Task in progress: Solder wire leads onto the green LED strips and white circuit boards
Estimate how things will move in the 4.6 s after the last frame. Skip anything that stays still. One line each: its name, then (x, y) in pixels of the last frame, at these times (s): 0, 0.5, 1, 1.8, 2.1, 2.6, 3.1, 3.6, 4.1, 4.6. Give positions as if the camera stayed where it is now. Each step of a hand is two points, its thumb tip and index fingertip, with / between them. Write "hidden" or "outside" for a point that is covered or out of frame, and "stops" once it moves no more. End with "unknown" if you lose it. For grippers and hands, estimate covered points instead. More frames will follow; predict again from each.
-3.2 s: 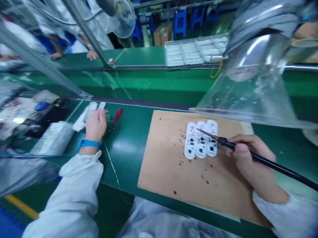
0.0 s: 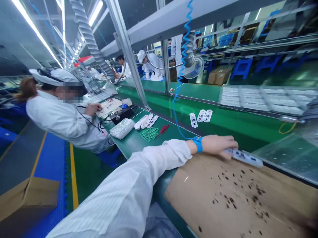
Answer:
black soldering iron: hidden (285, 217) (255, 229) outside outside outside outside outside outside outside
white oval circuit board: (243, 157) (216, 188) (229, 190) (226, 193) stops
bubble-wrapped pack of green boards: (122, 128) (125, 127) (124, 129) (128, 133) stops
thin solder wire: hidden hidden hidden (170, 164) (184, 175) (206, 177) stops
left hand: (234, 157)/(237, 152) (134, 124)/(130, 120) (129, 130)/(119, 125) (197, 155)/(193, 158) (226, 172)/(222, 177) (217, 179)/(212, 176) stops

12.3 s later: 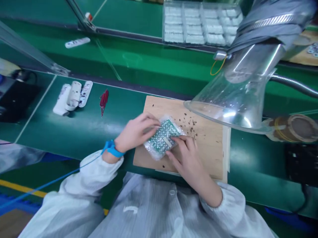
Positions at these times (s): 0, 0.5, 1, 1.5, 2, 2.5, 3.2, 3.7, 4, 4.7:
bubble-wrapped pack of green boards: (162, 138) (167, 136) (169, 137) (164, 144) (177, 144) (163, 135) (156, 130) (131, 121) (128, 123) (98, 132)
green LED strip panel: hidden hidden hidden hidden hidden (164, 135) (159, 131) (159, 131) (159, 131) (152, 132)
left hand: (153, 125)/(157, 124) (175, 129)/(179, 127) (175, 130)/(177, 128) (170, 130)/(173, 128) (168, 130)/(166, 122) (155, 124)/(149, 117) (146, 134)/(146, 129) (126, 122)/(115, 115) (130, 123)/(118, 121) (98, 129)/(98, 125)
right hand: (169, 151)/(170, 140) (164, 146)/(165, 144) unknown

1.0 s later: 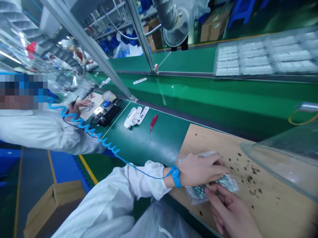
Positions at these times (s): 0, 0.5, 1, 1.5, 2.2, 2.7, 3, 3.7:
bubble-wrapped pack of green boards: (211, 180) (205, 187) (228, 199) (206, 176) (201, 170) (175, 150) (169, 149) (146, 150)
green LED strip panel: hidden hidden hidden (206, 175) (201, 169) (201, 169) (201, 169) (192, 166)
left hand: (223, 174)/(225, 172) (215, 172)/(219, 170) (214, 173)/(211, 161) (198, 159)/(189, 148) (186, 168)/(187, 161) (167, 147)/(159, 137) (171, 149)/(160, 143) (146, 147)/(145, 143)

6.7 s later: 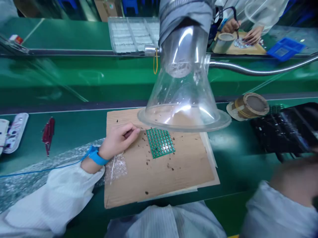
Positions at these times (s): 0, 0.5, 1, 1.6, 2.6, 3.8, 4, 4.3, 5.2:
black soldering iron: hidden (210, 130) (203, 136) (203, 136) (203, 136) (204, 147) stops
thin solder wire: (138, 131) (136, 131) (136, 132) (138, 133) (141, 134) (145, 137) (145, 138) (145, 137) (147, 139)
left hand: (138, 130)/(134, 136) (135, 131)/(129, 139) (135, 132)/(127, 140) (139, 134)/(135, 139) (141, 134)/(137, 140) (145, 139)/(141, 145) (145, 140)/(141, 146) (145, 139)/(142, 144) (147, 140)/(144, 145)

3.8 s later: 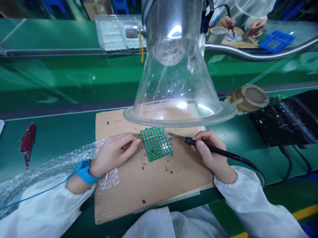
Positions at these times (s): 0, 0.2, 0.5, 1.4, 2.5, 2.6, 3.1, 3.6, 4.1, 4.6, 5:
black soldering iron: (205, 145) (205, 146) (203, 146) (204, 147) (204, 155) (205, 155) (210, 158) (210, 159) (209, 162) (215, 170) (212, 169)
thin solder wire: (141, 139) (141, 139) (141, 139) (143, 141) (145, 145) (146, 145) (146, 147) (147, 148) (148, 149) (151, 152) (151, 152)
left hand: (139, 141)/(135, 148) (139, 141)/(135, 148) (139, 141)/(136, 147) (142, 142)/(139, 148) (142, 146)/(141, 148) (142, 146)/(140, 148) (142, 149)/(141, 150) (144, 150)/(143, 149) (145, 151)/(146, 152) (148, 153)/(149, 154) (148, 154)/(149, 154)
right hand: (194, 140)/(194, 140) (196, 140)/(195, 140) (193, 140)/(192, 141) (194, 141)/(193, 143) (194, 150)/(195, 150) (196, 150)/(195, 149) (201, 152)/(199, 153) (202, 153)/(200, 153) (200, 156)/(200, 156) (208, 161)/(206, 161) (203, 163)/(202, 163)

